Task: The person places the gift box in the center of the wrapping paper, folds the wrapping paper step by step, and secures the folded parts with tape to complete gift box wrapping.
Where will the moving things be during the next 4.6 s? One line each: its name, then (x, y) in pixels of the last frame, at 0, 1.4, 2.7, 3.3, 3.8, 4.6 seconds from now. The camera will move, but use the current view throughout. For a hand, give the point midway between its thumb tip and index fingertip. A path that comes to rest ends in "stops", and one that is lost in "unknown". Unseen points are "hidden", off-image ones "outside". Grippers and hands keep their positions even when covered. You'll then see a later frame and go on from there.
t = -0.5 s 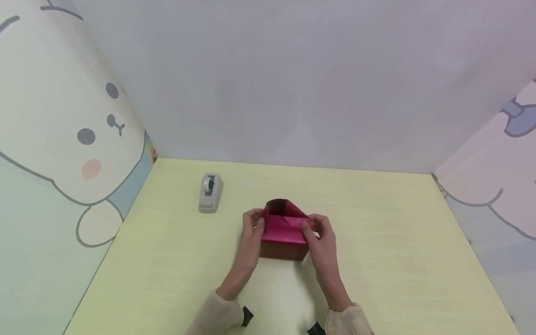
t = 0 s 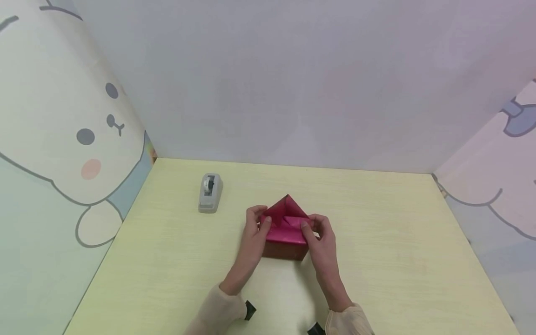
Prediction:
left hand: (268, 215) (285, 214) (290, 217) (289, 218) (287, 216) (277, 231)
right hand: (306, 223) (305, 223) (285, 211) (284, 216) (285, 213) (281, 224)

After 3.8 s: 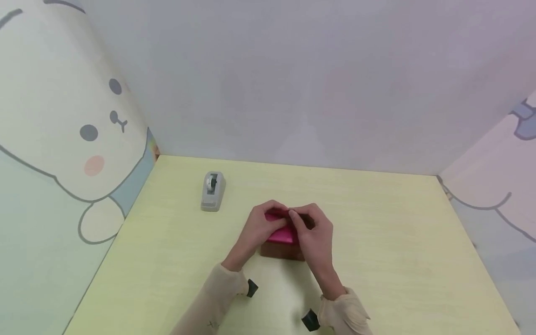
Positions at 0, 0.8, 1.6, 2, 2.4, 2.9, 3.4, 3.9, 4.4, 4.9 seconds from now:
left hand: (291, 216) (280, 231) (282, 234) (282, 236) (281, 240) (283, 243) (271, 235) (211, 210) (197, 198) (202, 195)
right hand: (289, 214) (285, 225) (285, 240) (285, 243) (288, 242) (290, 243) stops

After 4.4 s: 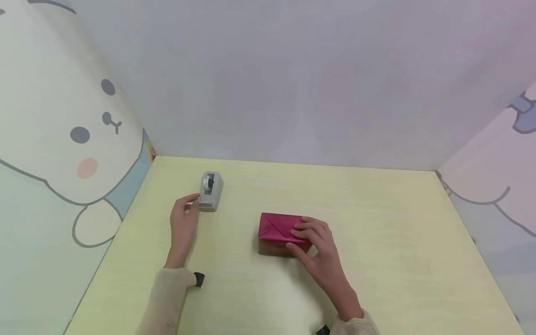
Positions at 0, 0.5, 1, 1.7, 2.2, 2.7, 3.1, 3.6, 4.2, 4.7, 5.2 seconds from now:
piece of clear tape: hidden hidden hidden hidden hidden (203, 201) (204, 206) (204, 209) (221, 208) (267, 221) (283, 229)
left hand: (193, 199) (199, 196) (200, 197) (199, 196) (195, 202) (195, 205) (198, 212) (200, 216) (213, 208) (257, 234) (275, 244)

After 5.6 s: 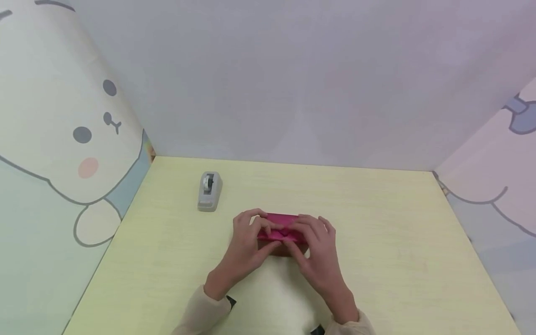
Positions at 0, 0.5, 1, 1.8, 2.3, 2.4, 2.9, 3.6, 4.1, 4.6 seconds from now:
right hand: (284, 238) (275, 239) (290, 241) (289, 239) (290, 239) (291, 239) (294, 242) (294, 243) (300, 236) (301, 234)

